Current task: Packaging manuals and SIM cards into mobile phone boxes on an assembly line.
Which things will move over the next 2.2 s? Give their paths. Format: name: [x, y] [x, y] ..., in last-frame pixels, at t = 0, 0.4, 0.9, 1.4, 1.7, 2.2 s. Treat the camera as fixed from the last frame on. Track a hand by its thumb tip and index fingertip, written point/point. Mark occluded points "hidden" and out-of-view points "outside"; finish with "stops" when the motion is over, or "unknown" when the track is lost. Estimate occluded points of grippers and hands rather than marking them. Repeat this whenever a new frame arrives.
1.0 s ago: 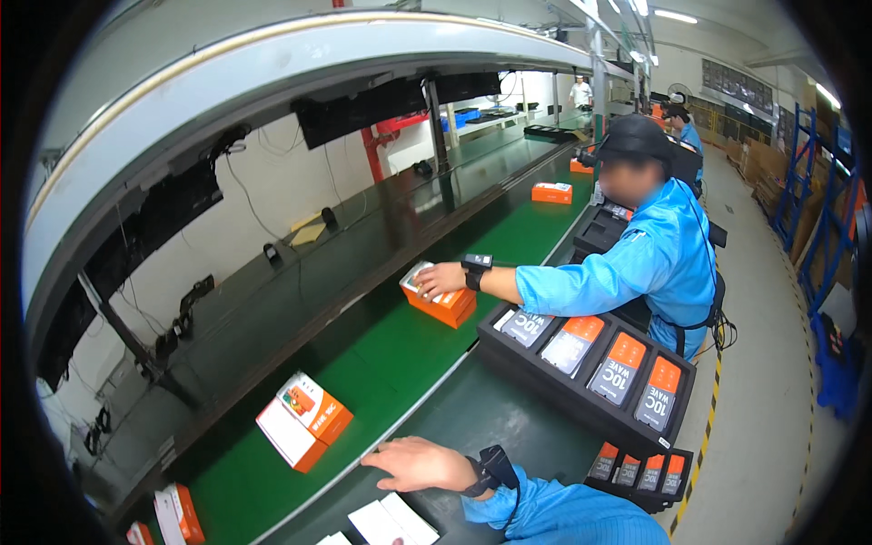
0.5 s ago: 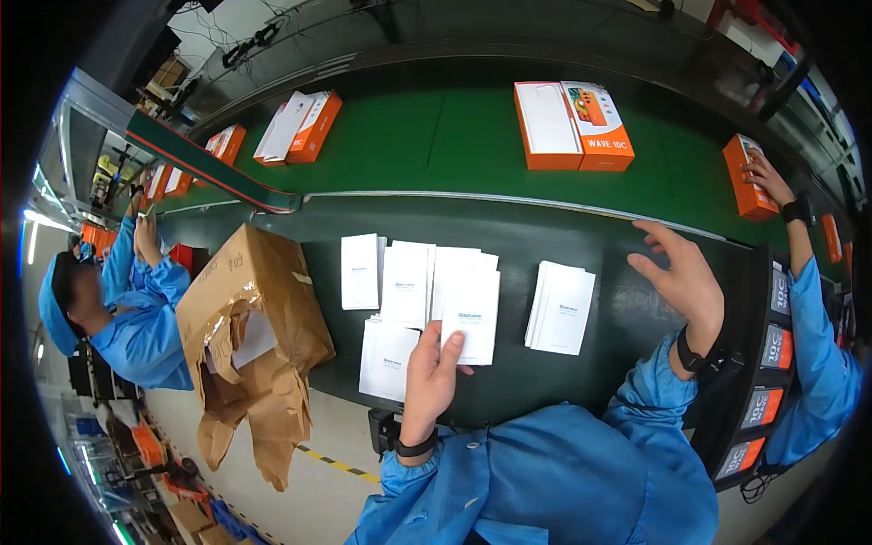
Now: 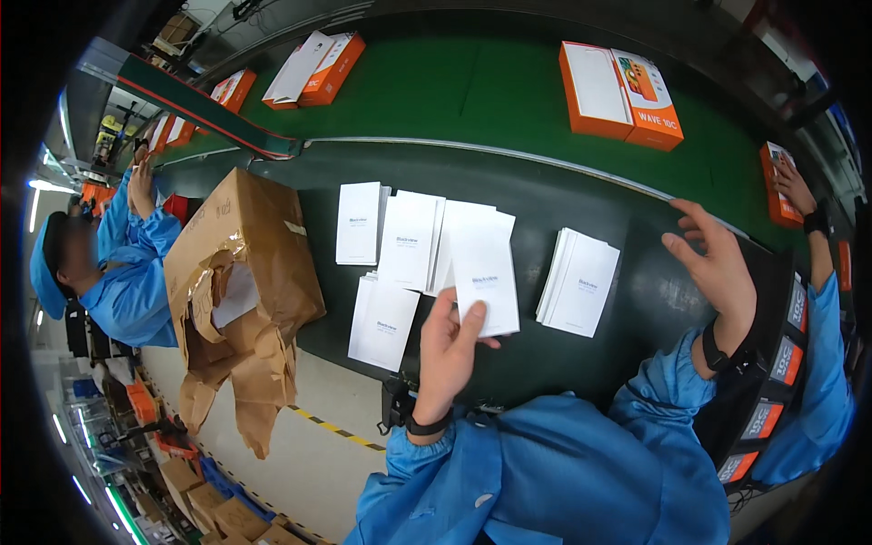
thin bunch of white manuals: [485, 282] [578, 311] [579, 288] [571, 289] stops
thick stack of white manuals: [383, 323] [383, 323] [383, 323] [395, 330] [375, 374] [383, 329]
left hand: [480, 301]/[481, 288] [567, 341]/[565, 330] [409, 315]/[358, 295] [414, 346]/[377, 311] [404, 390]/[376, 344] [429, 349]/[388, 304]
right hand: [672, 240]/[680, 199] [625, 278]/[626, 216] [600, 287]/[607, 231] [602, 241]/[615, 196] [443, 400]/[431, 318] [419, 367]/[422, 300]

